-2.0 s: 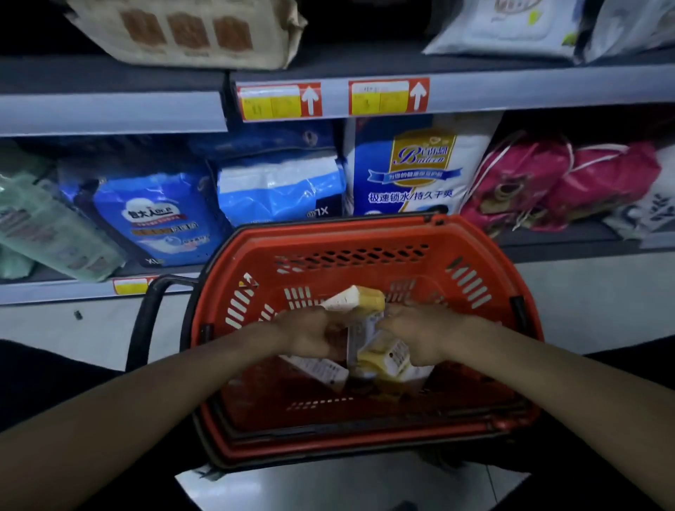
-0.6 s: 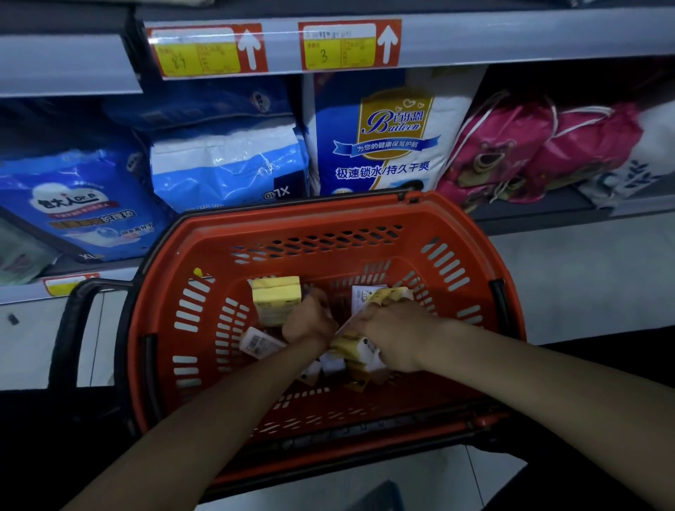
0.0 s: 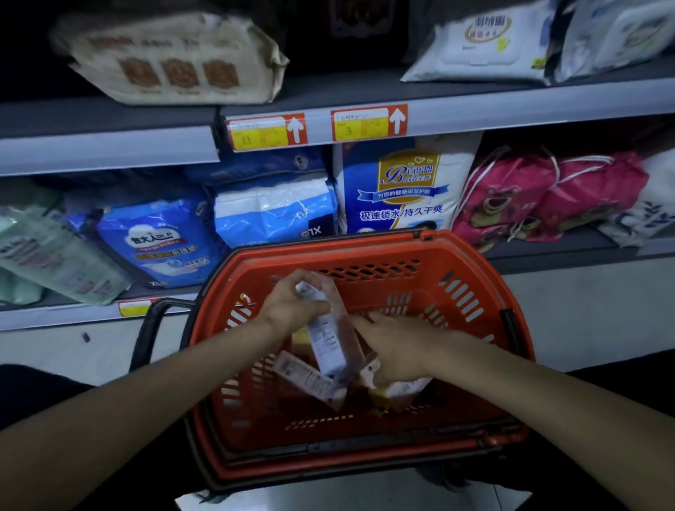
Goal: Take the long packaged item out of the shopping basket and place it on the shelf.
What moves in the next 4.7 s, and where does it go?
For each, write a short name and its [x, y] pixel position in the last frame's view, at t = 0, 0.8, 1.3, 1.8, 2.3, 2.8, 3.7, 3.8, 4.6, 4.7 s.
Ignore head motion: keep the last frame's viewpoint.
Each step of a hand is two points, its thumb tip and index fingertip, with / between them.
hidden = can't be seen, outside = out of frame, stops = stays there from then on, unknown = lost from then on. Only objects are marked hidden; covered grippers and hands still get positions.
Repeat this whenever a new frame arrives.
long pale blue wipes pack: [329, 330] [343, 253] [362, 210] [326, 96] hidden hidden hidden hidden hidden hidden
yellow wipes pack: [376, 371] [383, 352] stops
left hand: [325, 306]/[319, 290] [285, 228]/[283, 203] [291, 208]/[302, 198] [188, 55]/[165, 28] unknown
right hand: [370, 378]/[347, 314] [356, 266]/[359, 239] [423, 211]/[401, 185] [404, 138]/[403, 53] unknown

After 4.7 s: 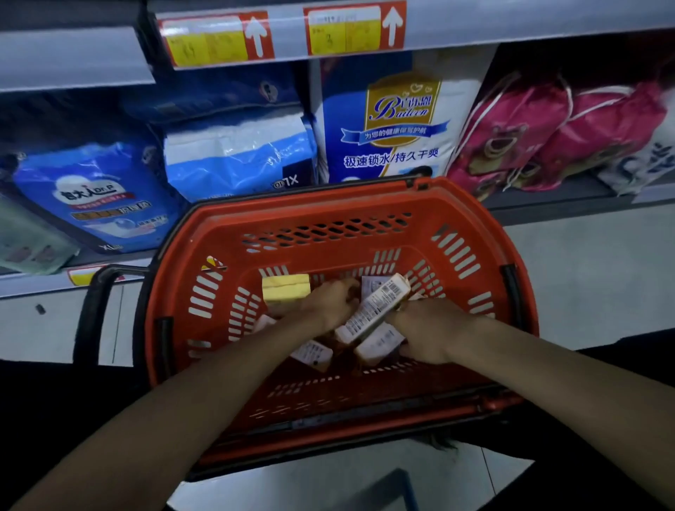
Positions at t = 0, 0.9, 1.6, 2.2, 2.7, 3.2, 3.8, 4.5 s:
long pale blue wipes pack: [373, 286] [381, 281] [374, 290] [324, 255] [326, 179] outside hidden hidden
yellow wipes pack: [372, 310] [378, 297] [375, 333] [355, 316] stops
left hand: [357, 300]/[358, 290] [386, 276]/[380, 287] [385, 292]/[361, 287] [330, 254]/[311, 231] [216, 121]/[243, 131] outside unknown
right hand: [399, 343]/[389, 322] [388, 332]/[376, 320] [420, 334]/[412, 318] [392, 311]/[388, 270] [373, 241]/[366, 196] outside unknown

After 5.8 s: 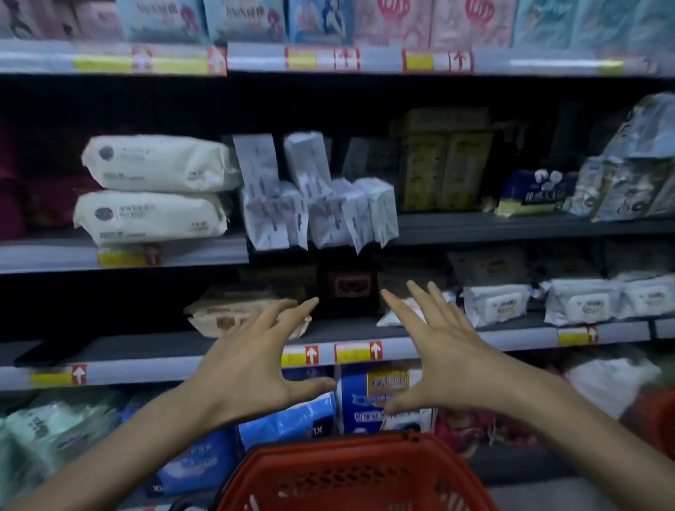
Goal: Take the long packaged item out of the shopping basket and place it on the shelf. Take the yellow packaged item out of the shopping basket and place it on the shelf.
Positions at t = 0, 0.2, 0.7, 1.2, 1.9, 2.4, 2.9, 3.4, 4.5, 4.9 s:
yellow wipes pack: outside outside outside outside [428, 478] [465, 393] [541, 299] [511, 187] [432, 173] [430, 173]
left hand: [339, 382]/[318, 286] [328, 447]/[311, 363] outside outside [416, 455]/[412, 453] [428, 376]/[416, 355] [485, 297]/[460, 234] [496, 233]/[480, 180] [454, 203]/[443, 177] [479, 242]/[453, 187]
right hand: [378, 406]/[386, 283] [390, 497]/[379, 370] outside outside outside/[471, 504] [496, 440]/[497, 411] [561, 341]/[584, 320] [514, 199]/[541, 191] [452, 182]/[487, 153] [479, 239]/[501, 188]

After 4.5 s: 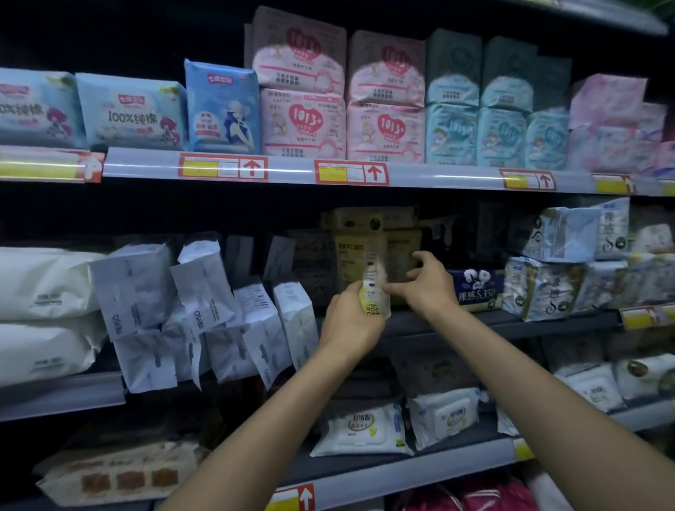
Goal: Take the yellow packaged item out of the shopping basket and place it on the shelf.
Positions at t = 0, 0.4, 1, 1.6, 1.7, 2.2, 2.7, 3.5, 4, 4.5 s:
yellow wipes pack: outside outside outside outside outside outside outside [503, 388] [435, 255] [415, 269]
left hand: [382, 317]/[371, 284] [408, 375]/[378, 302] outside outside outside outside outside [451, 398]/[436, 365] [411, 282]/[416, 268] [409, 311]/[402, 291]
right hand: [382, 287]/[415, 255] [411, 364]/[430, 299] outside outside outside outside outside [476, 408]/[484, 375] [428, 275]/[437, 258] [432, 300]/[436, 273]

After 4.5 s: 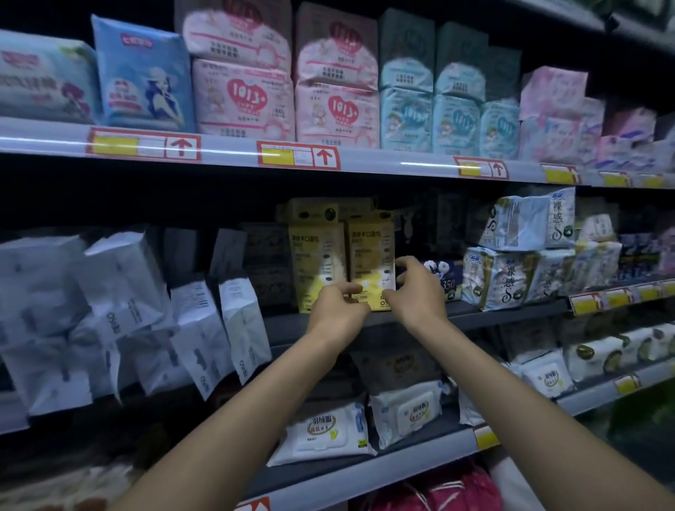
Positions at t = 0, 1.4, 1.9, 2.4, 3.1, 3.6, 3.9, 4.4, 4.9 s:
yellow wipes pack: outside outside outside outside outside outside outside [428, 384] [403, 254]
left hand: [365, 304]/[359, 284] outside outside outside outside outside outside [405, 399]/[382, 353] [396, 270]/[374, 252]
right hand: [390, 292]/[394, 264] outside outside outside outside outside outside [425, 401]/[441, 348] [404, 275]/[413, 248]

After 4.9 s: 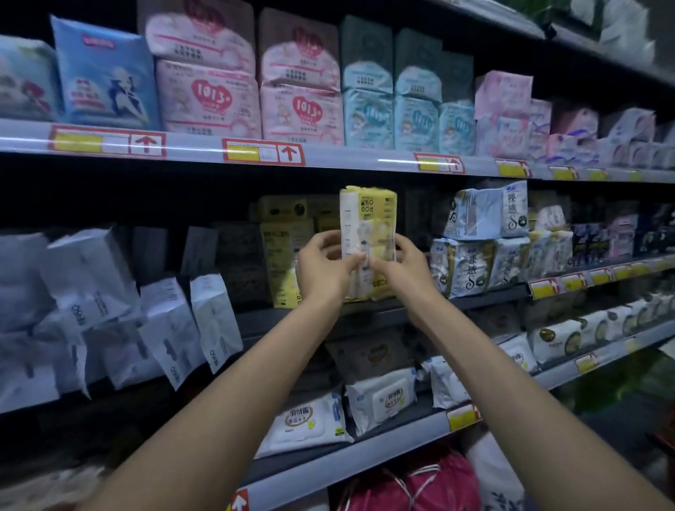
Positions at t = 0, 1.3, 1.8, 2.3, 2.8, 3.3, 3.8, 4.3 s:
yellow wipes pack: [368, 243] [367, 262] stops
left hand: [363, 260]/[342, 244] [363, 370]/[337, 284] outside/[372, 482] outside outside outside outside outside
right hand: [371, 264]/[379, 239] [380, 358]/[410, 264] outside/[387, 482] outside outside outside outside outside

